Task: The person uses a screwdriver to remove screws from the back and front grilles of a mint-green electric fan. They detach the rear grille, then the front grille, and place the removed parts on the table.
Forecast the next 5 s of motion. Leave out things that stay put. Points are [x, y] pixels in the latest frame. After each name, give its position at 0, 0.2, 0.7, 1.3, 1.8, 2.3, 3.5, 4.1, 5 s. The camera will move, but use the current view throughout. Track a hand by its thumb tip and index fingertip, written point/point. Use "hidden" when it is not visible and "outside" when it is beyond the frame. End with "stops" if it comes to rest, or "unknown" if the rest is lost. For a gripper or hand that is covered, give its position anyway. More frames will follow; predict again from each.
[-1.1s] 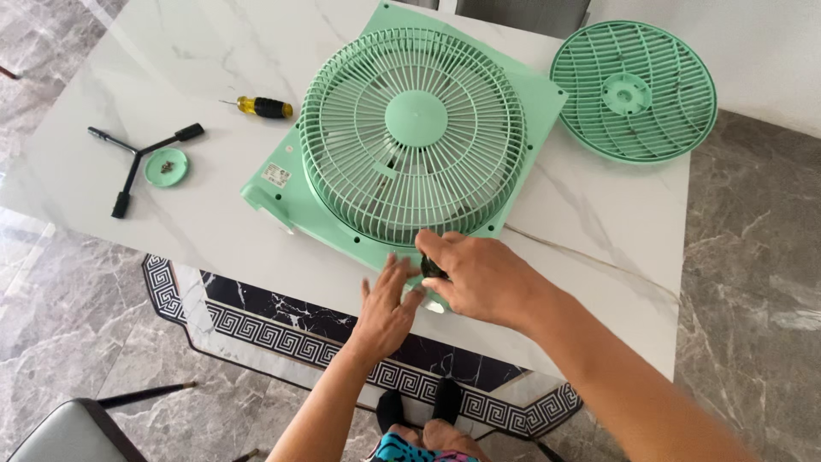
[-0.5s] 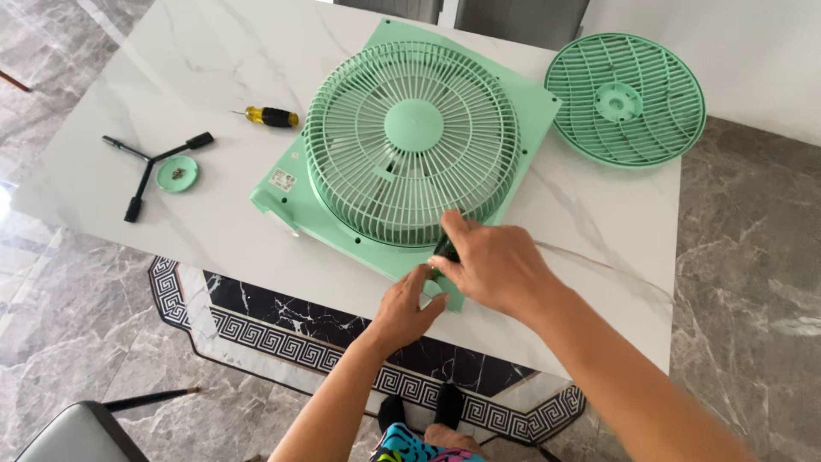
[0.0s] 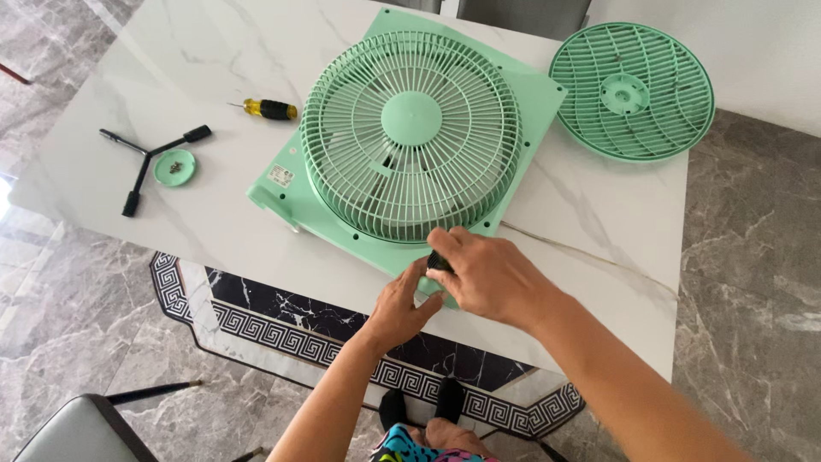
green and black screwdriver: [439, 261] [442, 252] [531, 228] [489, 262] [474, 170] [461, 165] [364, 166] [325, 154] [291, 134]
left hand: [441, 299]/[428, 260] [445, 295]/[432, 256] [445, 289]/[432, 268] [415, 268]/[379, 267] [418, 267]/[388, 214] [404, 260]/[446, 217] [364, 252]/[354, 193] [255, 162]/[253, 156] [270, 194]/[281, 194]
right hand: [434, 278]/[443, 248] [431, 266]/[444, 242] [554, 211]/[571, 193] [473, 234]/[486, 230] [461, 141]/[479, 142] [456, 135]/[460, 144] [345, 133]/[359, 133] [328, 97]/[336, 114] [305, 98]/[323, 119]

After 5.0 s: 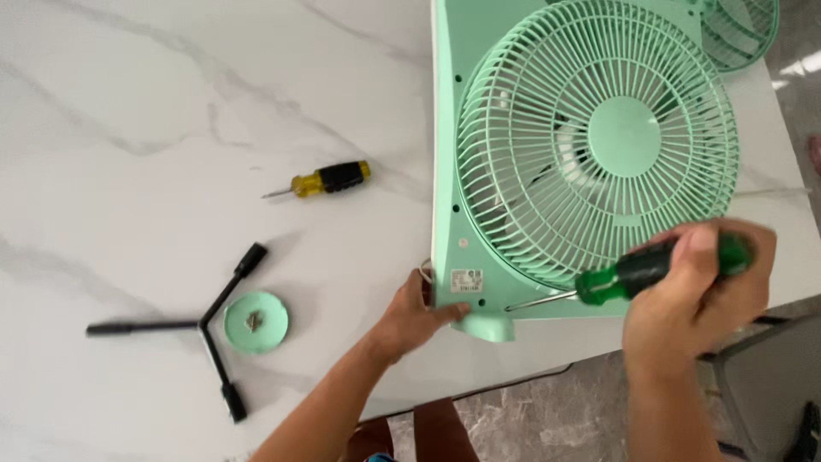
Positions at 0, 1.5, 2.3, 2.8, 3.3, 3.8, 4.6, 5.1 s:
green and black screwdriver: [635, 273] [578, 315] [574, 342] [575, 339] [571, 344] [570, 347] [568, 347] [563, 344]
left hand: [465, 305]/[439, 283] [493, 325]/[458, 219] [489, 334]/[470, 224] [491, 335]/[472, 223] [489, 334]/[471, 222] [491, 333]/[473, 221] [498, 320]/[450, 229] [495, 319]/[499, 252]
right hand: [699, 230]/[690, 236] [587, 295]/[612, 289] [590, 324]/[612, 318] [577, 323]/[607, 316] [564, 362]/[579, 327] [570, 358]/[587, 328] [596, 338]/[638, 355] [575, 318]/[622, 321]

